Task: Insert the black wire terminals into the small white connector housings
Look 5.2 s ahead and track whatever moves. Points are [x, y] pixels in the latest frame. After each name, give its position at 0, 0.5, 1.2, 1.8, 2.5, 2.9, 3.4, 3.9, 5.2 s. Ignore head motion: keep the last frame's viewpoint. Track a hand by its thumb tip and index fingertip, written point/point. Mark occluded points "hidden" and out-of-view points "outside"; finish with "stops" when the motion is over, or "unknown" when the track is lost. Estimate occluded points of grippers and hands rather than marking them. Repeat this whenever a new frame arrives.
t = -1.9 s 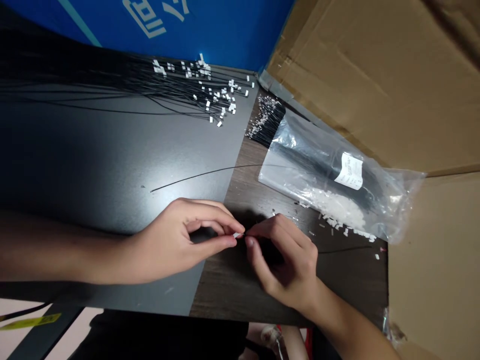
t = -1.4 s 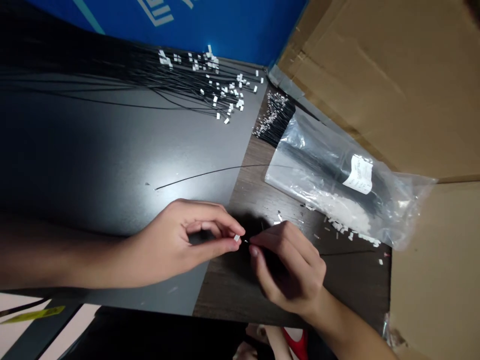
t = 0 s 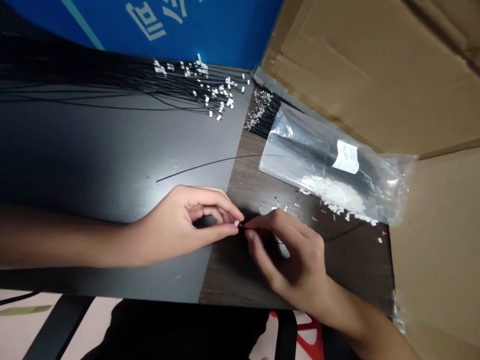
thin black wire with metal terminal: [326, 240] [316, 242] [311, 242] [309, 250] [287, 253] [300, 256] [301, 258] [301, 249] [301, 255]
small white connector housing: [237, 223] [237, 227] [237, 229] [237, 224] [234, 217] [234, 216] [236, 223] [238, 226] [235, 236]
left hand: [238, 229]/[243, 224] [238, 233]/[247, 229] [236, 231]/[246, 232] [237, 234]/[243, 226] [238, 225]/[236, 220] [236, 222]/[240, 219] [236, 227]/[242, 224] [237, 227]/[246, 225] [232, 231]/[236, 243]
right hand: [252, 231]/[244, 234] [242, 229]/[247, 242] [230, 244]/[240, 246] [256, 249]/[241, 240] [251, 234]/[242, 229] [244, 231]/[242, 238] [241, 235]/[240, 237] [229, 243]/[245, 243] [239, 244]/[242, 251]

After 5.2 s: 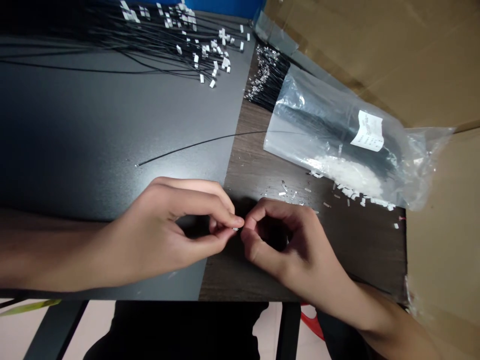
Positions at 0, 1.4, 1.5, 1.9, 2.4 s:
small white connector housing: [235, 229] [236, 225] [236, 226] [236, 217] [237, 225]
left hand: [233, 223]/[237, 237] [236, 224]/[235, 237] [237, 223]/[236, 238] [235, 216]/[246, 223] [234, 223]/[247, 235]
right hand: [241, 237]/[245, 247] [225, 238]/[236, 239] [225, 237]/[236, 238] [230, 229]/[236, 230] [227, 236]/[239, 236]

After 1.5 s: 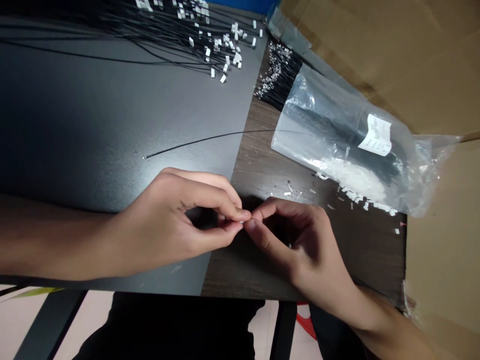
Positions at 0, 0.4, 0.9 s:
left hand: [243, 220]/[243, 235] [242, 212]/[253, 219] [241, 220]/[254, 231]

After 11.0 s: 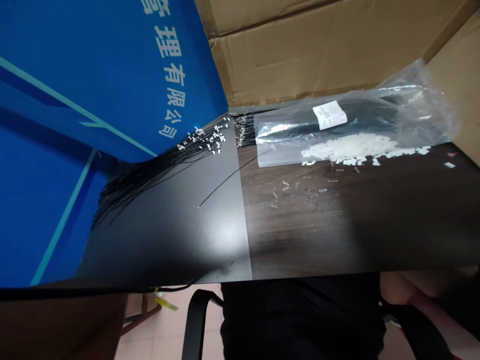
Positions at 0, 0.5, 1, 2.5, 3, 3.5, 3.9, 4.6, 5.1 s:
thin black wire with metal terminal: [231, 175] [231, 175] [231, 175] hidden [244, 199] [300, 198] [333, 207] [341, 196] [342, 200]

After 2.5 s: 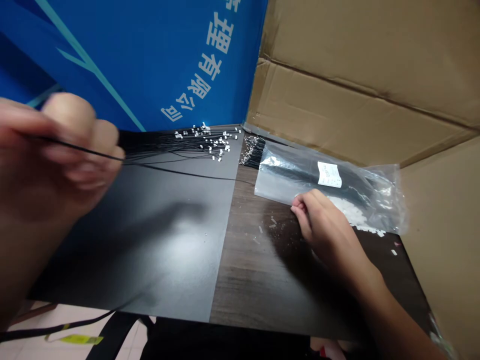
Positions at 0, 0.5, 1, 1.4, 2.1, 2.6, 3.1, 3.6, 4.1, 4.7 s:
thin black wire with metal terminal: hidden [228, 221] [279, 237] [306, 257] [314, 250] [313, 252] [311, 250] [310, 253] [309, 255] [307, 257]
right hand: [295, 206]/[294, 212] [259, 320]/[274, 308] [299, 262]/[300, 270] [253, 245]/[251, 253] [264, 229]/[248, 232] [259, 232]/[252, 235] [256, 235]/[250, 240] [263, 237]/[253, 246] [263, 242]/[254, 246] [262, 244]/[254, 247]

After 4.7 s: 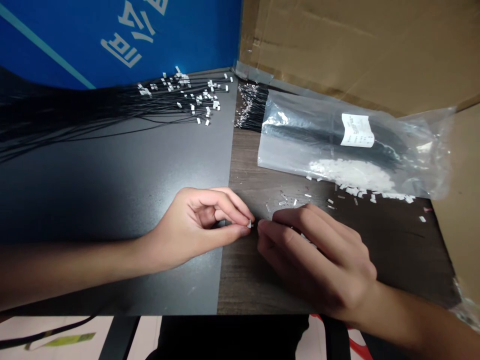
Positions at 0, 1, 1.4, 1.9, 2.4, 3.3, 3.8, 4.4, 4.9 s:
thin black wire with metal terminal: [330, 240] [329, 239] [327, 240] [326, 240] [331, 239] [323, 247] [323, 247] [334, 239] [332, 237]
small white connector housing: [249, 225] [251, 224] [251, 226] [251, 226] [250, 221] [245, 206] [239, 206] [250, 224] [250, 227]
left hand: [251, 233]/[248, 233] [252, 233]/[256, 228] [247, 231]/[253, 235] [248, 229]/[252, 237] [247, 226]/[255, 228] [245, 213]/[244, 214] [241, 211]/[242, 208] [247, 229]/[247, 232] [249, 233]/[247, 236]
right hand: [273, 230]/[262, 236] [268, 232]/[256, 235] [265, 232]/[255, 234] [265, 232]/[257, 237] [263, 224]/[255, 228] unknown

